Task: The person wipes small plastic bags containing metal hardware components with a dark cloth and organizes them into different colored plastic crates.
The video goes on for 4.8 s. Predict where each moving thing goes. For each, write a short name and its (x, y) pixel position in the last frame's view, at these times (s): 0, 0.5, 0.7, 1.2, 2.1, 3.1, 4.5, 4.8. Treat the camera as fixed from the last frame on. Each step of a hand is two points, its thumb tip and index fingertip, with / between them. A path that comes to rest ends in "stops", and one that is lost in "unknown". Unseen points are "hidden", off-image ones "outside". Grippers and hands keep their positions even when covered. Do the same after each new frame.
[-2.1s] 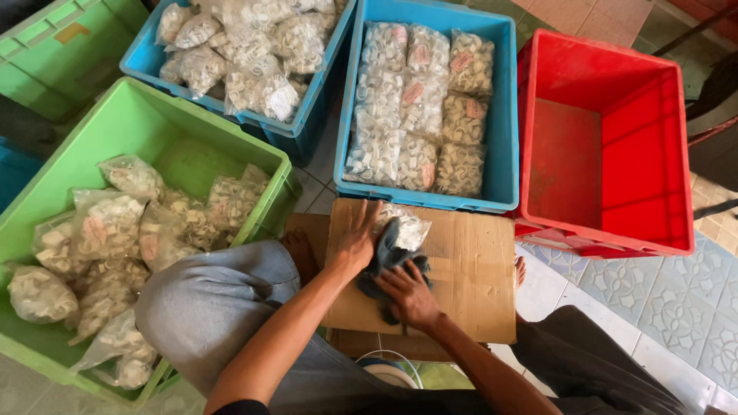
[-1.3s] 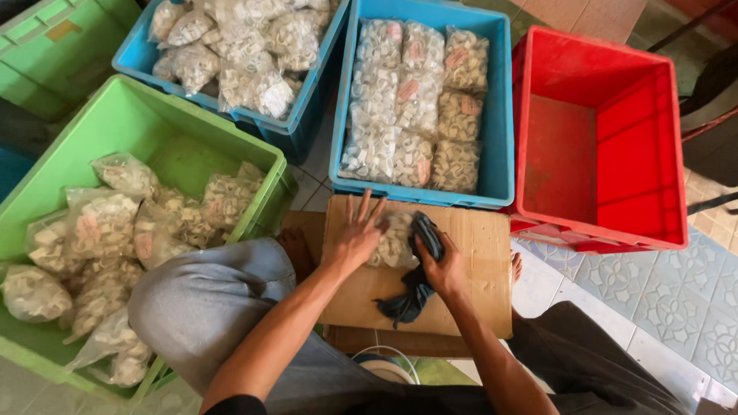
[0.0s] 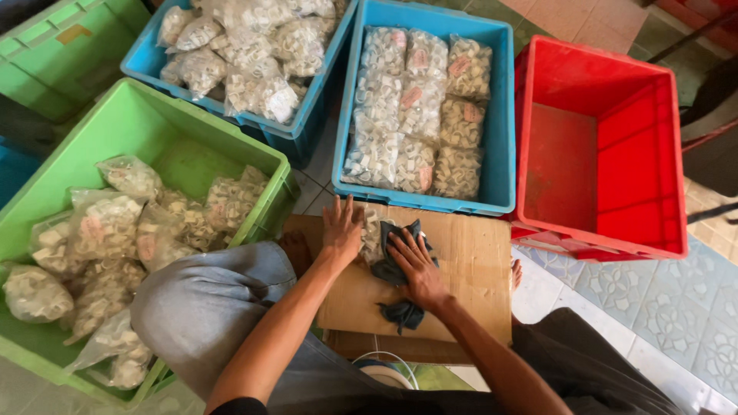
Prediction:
dark cloth: (398, 267) (401, 282) (413, 277) (390, 263) (428, 272) stops
small clear bag of hardware: (376, 236) (376, 258) (379, 258) (370, 251) (381, 257) (418, 250) (492, 93) (473, 109)
left hand: (356, 235)/(361, 210) (356, 231)/(363, 213) (357, 256)/(373, 226) (368, 287)/(379, 226) (374, 289)/(371, 220) (399, 304)/(412, 229) (466, 123)/(493, 69) (457, 127)/(474, 89)
right hand: (400, 276)/(391, 244) (408, 288)/(401, 262) (415, 283)/(420, 253) (388, 279)/(384, 245) (417, 254)/(437, 221) (427, 299)/(445, 234) (489, 127)/(510, 67) (471, 138)/(482, 88)

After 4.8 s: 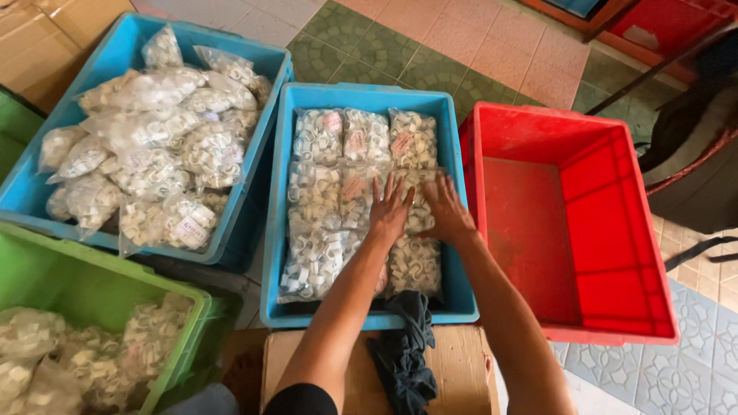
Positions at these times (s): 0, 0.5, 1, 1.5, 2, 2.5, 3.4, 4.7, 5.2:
large clear bag of hardware with red label: outside outside outside outside outside outside (35, 394) (101, 353) (101, 353)
left hand: (400, 230)/(414, 188) (403, 208)/(408, 193) (367, 247)/(379, 206) (197, 328)/(181, 270) outside outside outside outside outside
right hand: (419, 239)/(423, 184) (416, 236)/(418, 186) (378, 258)/(371, 208) (211, 338)/(171, 286) outside outside outside outside outside

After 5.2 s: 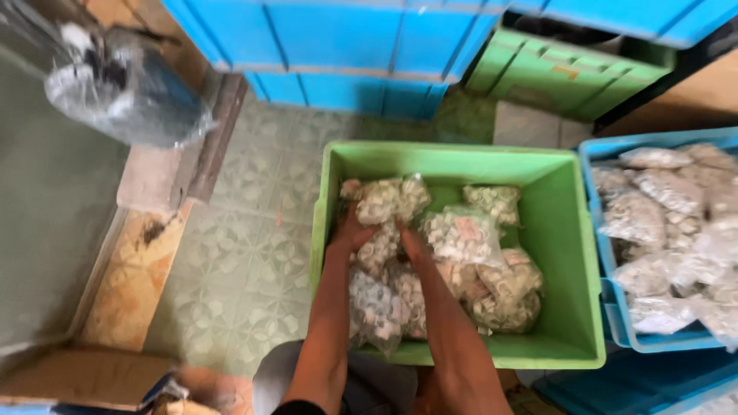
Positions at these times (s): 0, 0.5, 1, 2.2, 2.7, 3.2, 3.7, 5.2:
small clear bag of hardware: (352, 190) (352, 190) (352, 190) (394, 192) (392, 202) (449, 211) (574, 335) outside
rounded clear bag of hardware: (381, 201) (417, 199) (512, 196) (518, 231) (518, 231) hidden hidden hidden
clear bag of brownish hardware: (378, 246) (400, 248) (490, 250) (471, 228) (471, 228) hidden hidden hidden
left hand: (386, 223)/(365, 203) (421, 227)/(397, 196) (525, 231)/(489, 191) (385, 206)/(359, 190) (398, 203)/(361, 201) (425, 213)/(408, 206) (548, 295)/(516, 248) (620, 374)/(608, 350)
right hand: (394, 214)/(403, 230) (429, 217)/(430, 221) (533, 219)/(523, 231) (408, 214)/(439, 186) (385, 236)/(414, 199) (437, 246)/(462, 202) (539, 333)/(582, 288) (589, 390)/(660, 367)

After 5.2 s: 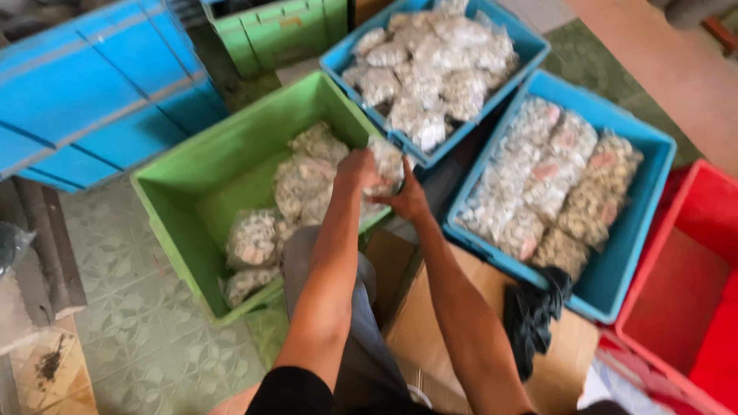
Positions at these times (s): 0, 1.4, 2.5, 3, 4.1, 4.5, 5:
dark cloth: (533, 317) (533, 317) (504, 319) (488, 306) (507, 312) (503, 318) (485, 297)
small clear bag of hardware: (384, 168) (481, 291) (472, 286) (480, 276) (475, 286) (475, 288) (475, 282)
left hand: (379, 175)/(371, 168) (476, 272)/(496, 263) (458, 309)/(480, 255) (448, 306)/(481, 259) (456, 318)/(485, 261) (464, 318)/(487, 262) (455, 316)/(484, 262)
right hand: (367, 197)/(404, 156) (466, 311)/(513, 271) (493, 313)/(507, 302) (464, 321)/(480, 299) (505, 289)/(524, 282) (501, 289)/(519, 278) (482, 305)/(481, 292)

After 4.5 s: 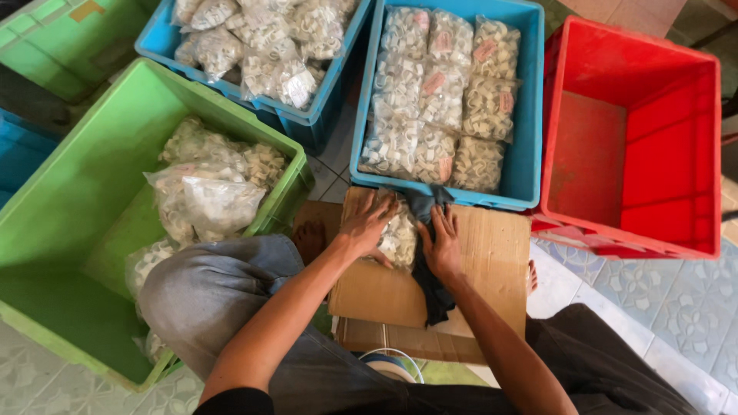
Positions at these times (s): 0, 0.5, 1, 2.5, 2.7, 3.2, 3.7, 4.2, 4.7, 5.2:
dark cloth: (429, 254) (404, 242) (396, 262) (404, 242) (430, 255) (411, 237) (407, 255) (431, 292) (427, 270) (401, 253)
small clear bag of hardware: (397, 235) (396, 228) (401, 222) (401, 222) (397, 232) (391, 231) (404, 221) (394, 234) (392, 237) (402, 230)
left hand: (396, 269)/(399, 203) (389, 271)/(398, 205) (372, 233)/(393, 207) (381, 247)/(395, 218) (395, 270)/(398, 203) (391, 266)/(397, 202) (377, 251)/(395, 204) (379, 211)/(381, 206) (387, 255)/(395, 211) (384, 230)/(389, 227)
right hand: (418, 226)/(431, 208) (404, 251)/(399, 238) (399, 276)/(388, 264) (385, 269)/(387, 243) (423, 219)/(434, 208) (393, 243)/(403, 233) (377, 280)/(384, 267) (410, 269)/(418, 249) (411, 236)/(412, 223) (376, 270)/(391, 236)

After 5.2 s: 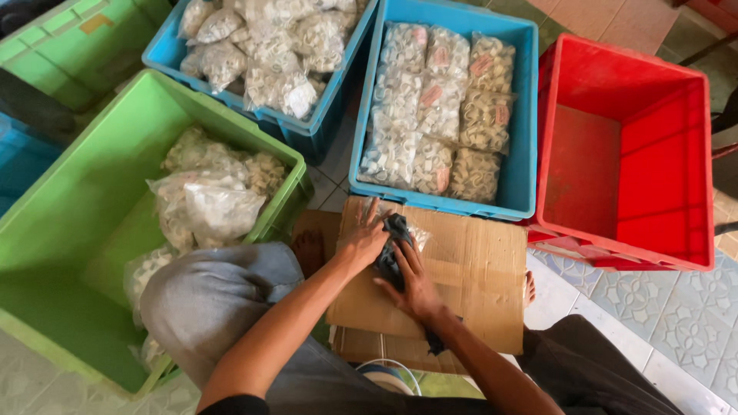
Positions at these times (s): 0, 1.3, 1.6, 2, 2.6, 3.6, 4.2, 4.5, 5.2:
dark cloth: (400, 263) (404, 290) (420, 281) (424, 283) (430, 274) (425, 270) (408, 264) (417, 271) (420, 257)
left hand: (384, 240)/(388, 237) (355, 247)/(380, 214) (390, 288)/(404, 227) (392, 283)/(403, 224) (390, 288)/(406, 228) (386, 283)/(405, 225) (380, 276)/(403, 231) (391, 278)/(407, 221) (405, 270)/(412, 242)
right hand: (375, 280)/(390, 246) (397, 296)/(405, 267) (412, 267)/(422, 248) (413, 257)/(418, 238) (431, 228)/(443, 211) (424, 227)/(435, 211) (395, 262)/(416, 236) (410, 262)/(418, 236) (431, 229)/(437, 228)

